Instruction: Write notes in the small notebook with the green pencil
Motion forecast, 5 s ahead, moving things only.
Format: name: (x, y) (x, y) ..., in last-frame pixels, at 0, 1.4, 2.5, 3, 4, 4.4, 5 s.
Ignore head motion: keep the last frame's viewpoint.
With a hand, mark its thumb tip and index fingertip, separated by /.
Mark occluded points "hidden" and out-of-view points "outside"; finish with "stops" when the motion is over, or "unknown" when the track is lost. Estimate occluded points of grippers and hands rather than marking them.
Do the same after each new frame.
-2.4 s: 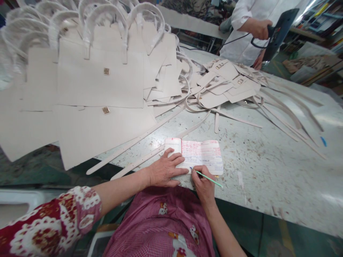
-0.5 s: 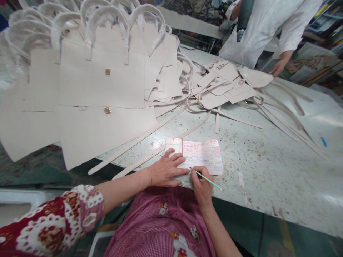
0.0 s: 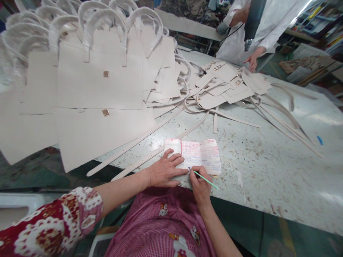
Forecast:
green pencil: (204, 178) (205, 180) (209, 169) (207, 171) (201, 173) (202, 175) (205, 172)
left hand: (180, 184)/(188, 172) (180, 184)/(188, 172) (179, 184)/(187, 173) (171, 180)/(182, 173) stops
right hand: (193, 171)/(192, 175) (194, 172)/(193, 175) (196, 163)/(195, 167) (194, 167)/(193, 169) (190, 170)/(188, 173) stops

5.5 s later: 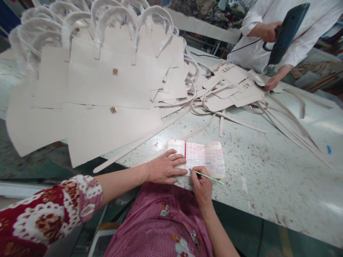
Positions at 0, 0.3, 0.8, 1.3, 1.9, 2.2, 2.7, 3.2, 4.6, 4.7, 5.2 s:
green pencil: (206, 176) (205, 177) (207, 176) (216, 176) (227, 183) (221, 180) (209, 174) (212, 175) stops
right hand: (194, 172)/(193, 175) (194, 172)/(192, 176) (195, 172)/(193, 175) (201, 170)/(199, 173) (215, 168)/(214, 168) (213, 167)/(210, 164) (202, 166)/(201, 163) (206, 167)/(203, 165) (205, 166)/(204, 164) stops

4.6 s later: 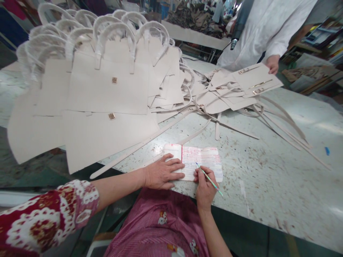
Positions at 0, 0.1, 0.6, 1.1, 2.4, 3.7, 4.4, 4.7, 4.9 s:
green pencil: (210, 180) (209, 178) (208, 178) (211, 179) (208, 177) (202, 179) stops
right hand: (202, 170)/(201, 168) (200, 171)/(199, 168) (199, 170)/(199, 169) (203, 170)/(201, 168) (195, 174)/(194, 176) (190, 176)/(187, 179) stops

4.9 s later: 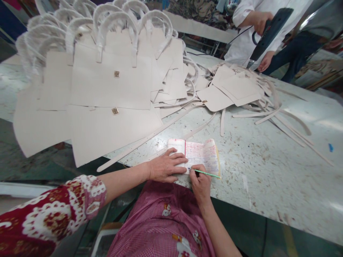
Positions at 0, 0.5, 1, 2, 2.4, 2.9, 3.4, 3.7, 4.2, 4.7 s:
green pencil: (205, 173) (205, 173) (205, 173) (205, 172) (206, 173) (206, 173) (206, 172) (206, 172) (221, 173) (227, 175)
right hand: (194, 170)/(191, 173) (193, 170)/(191, 173) (193, 169)/(191, 172) (194, 169)/(192, 172) (195, 170)/(192, 172) (194, 170)/(192, 172) (194, 169)/(192, 173) (194, 170)/(192, 173) (207, 166)/(206, 167) (215, 165)/(213, 162)

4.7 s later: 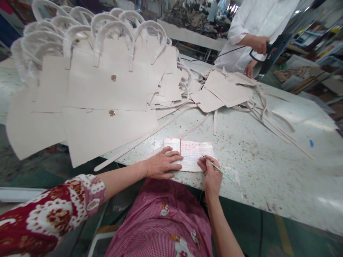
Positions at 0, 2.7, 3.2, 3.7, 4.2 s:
green pencil: (219, 168) (223, 174) (223, 173) (222, 173) (218, 171)
right hand: (208, 160)/(206, 158) (219, 165)/(214, 160) (217, 164)/(214, 160) (210, 164)/(213, 159) (209, 163)/(214, 156)

